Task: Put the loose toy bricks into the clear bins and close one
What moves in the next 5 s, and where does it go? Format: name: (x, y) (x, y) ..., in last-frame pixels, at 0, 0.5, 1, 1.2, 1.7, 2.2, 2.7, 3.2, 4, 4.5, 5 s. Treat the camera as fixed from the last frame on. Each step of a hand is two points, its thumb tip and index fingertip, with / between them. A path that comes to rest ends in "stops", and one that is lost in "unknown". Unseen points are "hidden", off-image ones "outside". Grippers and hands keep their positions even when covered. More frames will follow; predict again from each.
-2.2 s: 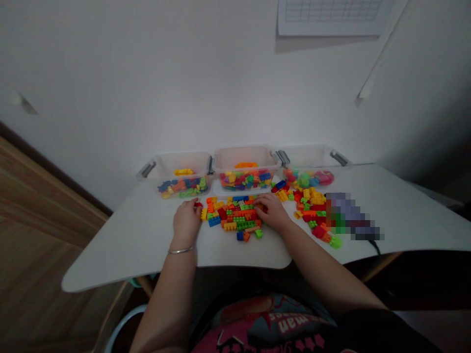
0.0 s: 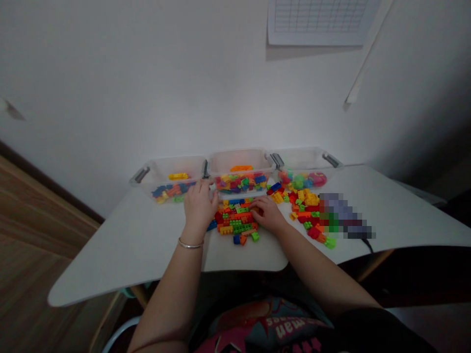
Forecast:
small orange brick: hidden (208, 205) (207, 204) (208, 201) (206, 178) (223, 151) hidden hidden hidden hidden hidden
left hand: (216, 192)/(214, 186) (211, 206)/(208, 202) (210, 205)/(210, 199) (212, 202)/(212, 198) (210, 181)/(200, 171) (225, 154)/(224, 149) (227, 163)/(229, 158) (231, 186)/(233, 178) (213, 209)/(212, 206) stops

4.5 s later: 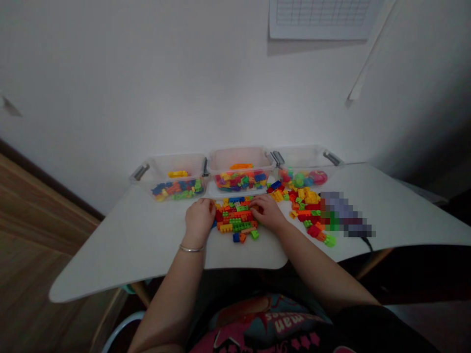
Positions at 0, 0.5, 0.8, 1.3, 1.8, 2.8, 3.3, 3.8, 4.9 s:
small yellow brick: hidden (213, 202) (214, 198) (218, 175) (224, 155) hidden hidden hidden hidden
left hand: (213, 207)/(212, 206) (213, 207)/(213, 205) (215, 203)/(215, 190) (221, 180)/(220, 168) (228, 158)/(224, 151) (224, 162)/(225, 158) (214, 203)/(212, 199) (214, 206)/(213, 202) (216, 206)/(215, 204)

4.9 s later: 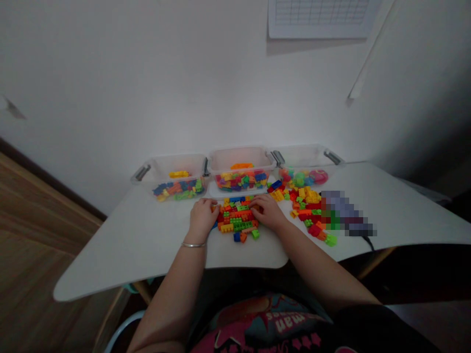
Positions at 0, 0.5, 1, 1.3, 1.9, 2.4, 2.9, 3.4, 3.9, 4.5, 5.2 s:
long yellow brick: (216, 207) (215, 206) (214, 205) (215, 205) (214, 190) (217, 153) (231, 156) hidden hidden hidden hidden
left hand: (217, 205)/(215, 203) (214, 205)/(215, 205) (216, 205)/(216, 202) (217, 206)/(216, 204) (215, 190)/(213, 188) (218, 158)/(213, 148) (230, 158)/(227, 156) (229, 158)/(220, 142) (203, 181)/(204, 184) (211, 210)/(207, 210) (213, 208)/(209, 208)

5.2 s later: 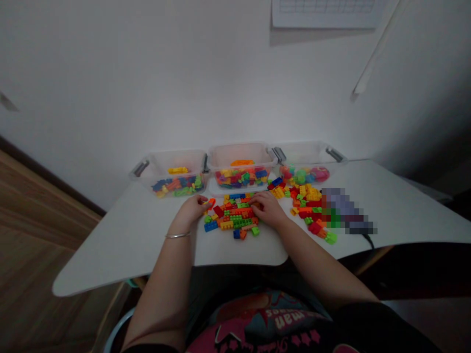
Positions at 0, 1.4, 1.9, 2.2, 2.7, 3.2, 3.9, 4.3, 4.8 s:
yellow brick: (205, 205) (212, 184) (223, 145) (230, 148) hidden hidden hidden hidden hidden
left hand: (212, 205)/(209, 204) (220, 188)/(211, 180) (220, 141)/(219, 142) (237, 149)/(233, 145) (237, 157)/(236, 156) (237, 198)/(237, 193) (232, 205)/(230, 199) stops

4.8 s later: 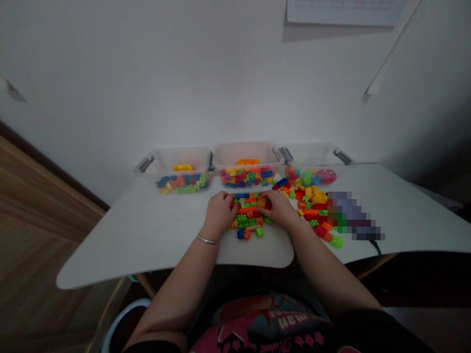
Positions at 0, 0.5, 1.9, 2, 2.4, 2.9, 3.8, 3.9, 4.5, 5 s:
yellow brick: (261, 200) (262, 200) (264, 155) (266, 157) (262, 162) stops
right hand: (258, 208)/(260, 198) (261, 205)/(260, 196) (267, 146)/(265, 143) (266, 148)/(265, 144) (270, 153)/(267, 146) (272, 194)/(270, 188) (261, 201)/(261, 193) (261, 201)/(261, 194) (261, 199)/(262, 196) (262, 194)/(262, 190)

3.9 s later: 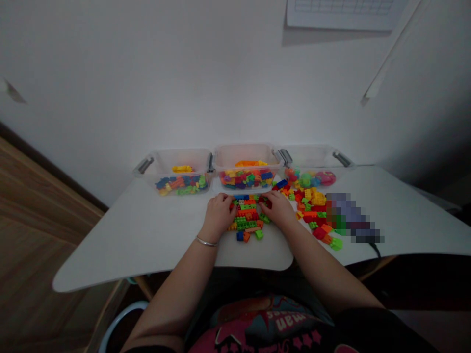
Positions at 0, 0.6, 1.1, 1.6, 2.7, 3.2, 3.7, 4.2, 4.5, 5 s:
small red brick: (263, 199) (265, 199) (268, 196) (272, 156) hidden hidden hidden hidden hidden hidden
small lime green brick: (264, 202) (264, 202) (264, 202) (264, 202) (264, 202) (260, 199) (261, 200) (261, 199) (260, 197) (268, 182)
right hand: (260, 203)/(260, 196) (261, 201)/(261, 198) (262, 196)/(262, 192) (269, 160)/(270, 153) (262, 171)/(259, 164) (258, 201)/(255, 195) (258, 201)/(256, 196) (257, 201)/(257, 197) (259, 199)/(259, 194) (269, 187)/(268, 180)

